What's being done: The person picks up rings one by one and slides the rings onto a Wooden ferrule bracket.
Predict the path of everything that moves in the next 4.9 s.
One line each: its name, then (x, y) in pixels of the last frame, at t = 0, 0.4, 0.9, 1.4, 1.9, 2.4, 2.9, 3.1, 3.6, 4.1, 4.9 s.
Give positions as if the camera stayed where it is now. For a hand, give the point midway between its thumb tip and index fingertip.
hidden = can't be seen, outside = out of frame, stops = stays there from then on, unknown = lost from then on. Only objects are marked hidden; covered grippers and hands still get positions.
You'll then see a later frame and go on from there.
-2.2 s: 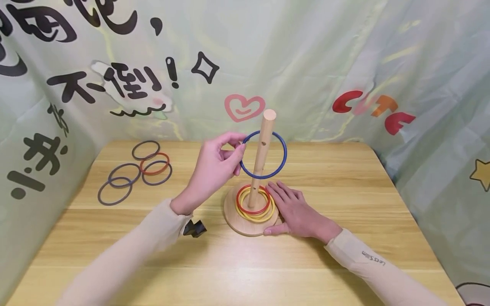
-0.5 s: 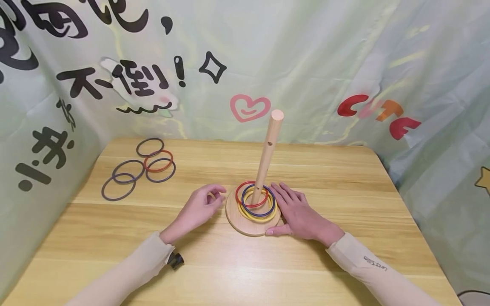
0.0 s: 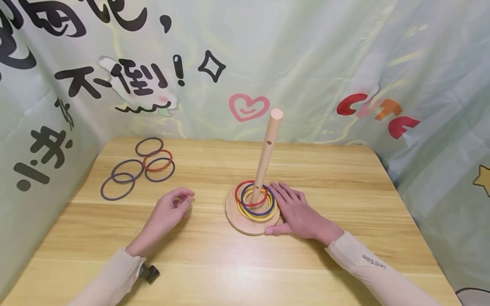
left hand: (195, 199) (179, 202) (165, 204) (162, 205) (160, 205) (161, 205) (160, 204) (159, 203) (146, 192) (133, 179) (132, 182)

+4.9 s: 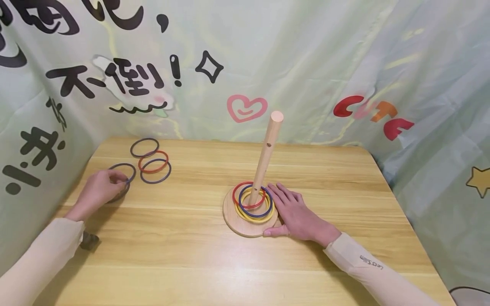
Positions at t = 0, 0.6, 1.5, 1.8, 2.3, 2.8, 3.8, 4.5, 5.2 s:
blue plastic ring: (120, 175) (114, 161) (175, 101) (232, 88) (270, 136) (260, 184) (251, 195) stops
left hand: (127, 183) (121, 169) (177, 125) (229, 120) (265, 159) (259, 200) (235, 207) (136, 196) (115, 204)

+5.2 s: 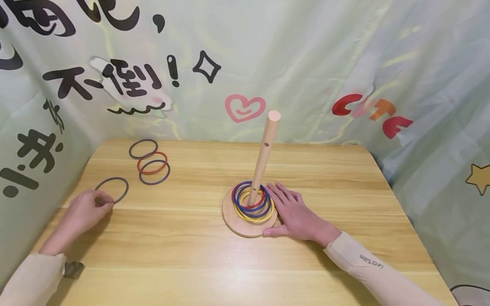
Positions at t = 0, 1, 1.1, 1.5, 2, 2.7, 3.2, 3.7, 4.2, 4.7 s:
blue plastic ring: (111, 191) (162, 185) (172, 175) (207, 153) (263, 124) (259, 184) (253, 198) stops
left hand: (114, 206) (148, 174) (157, 165) (192, 140) (244, 112) (249, 173) (247, 190) (229, 188) (158, 168) (141, 158)

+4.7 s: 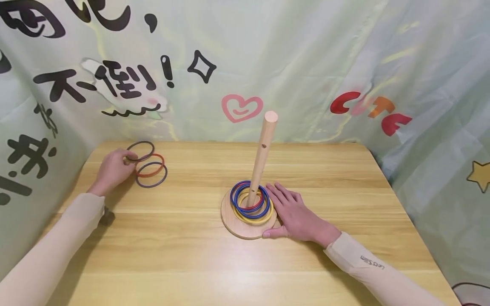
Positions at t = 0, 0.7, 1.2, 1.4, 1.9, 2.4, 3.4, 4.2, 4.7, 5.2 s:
blue plastic ring: (140, 151) (119, 153) (136, 161) (150, 162) (191, 142) (261, 127) (251, 192) stops
left hand: (138, 161) (114, 147) (126, 148) (141, 148) (180, 126) (247, 108) (247, 180) (230, 184) (175, 174) (146, 177)

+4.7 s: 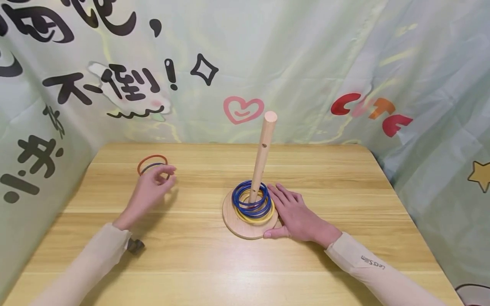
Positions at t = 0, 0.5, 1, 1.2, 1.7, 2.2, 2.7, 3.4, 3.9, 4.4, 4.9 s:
red plastic ring: (152, 166) (152, 166) (154, 164) (154, 165) (151, 164) (163, 154) (191, 132) (275, 123) (265, 177) (259, 201) (256, 203)
left hand: (178, 175) (150, 178) (155, 177) (155, 177) (155, 170) (156, 147) (175, 121) (262, 106) (258, 163) (254, 190) (248, 185)

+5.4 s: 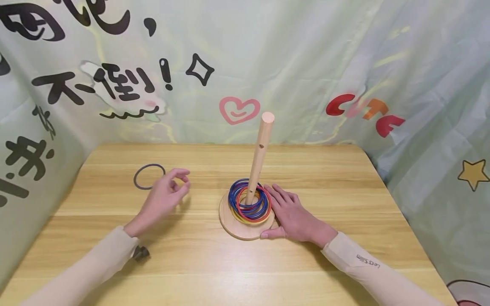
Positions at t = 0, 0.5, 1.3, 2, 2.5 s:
blue plastic ring: (149, 176) (149, 176) (154, 179) (200, 169) (258, 131)
left hand: (193, 180) (158, 184) (160, 179) (187, 156) (241, 116)

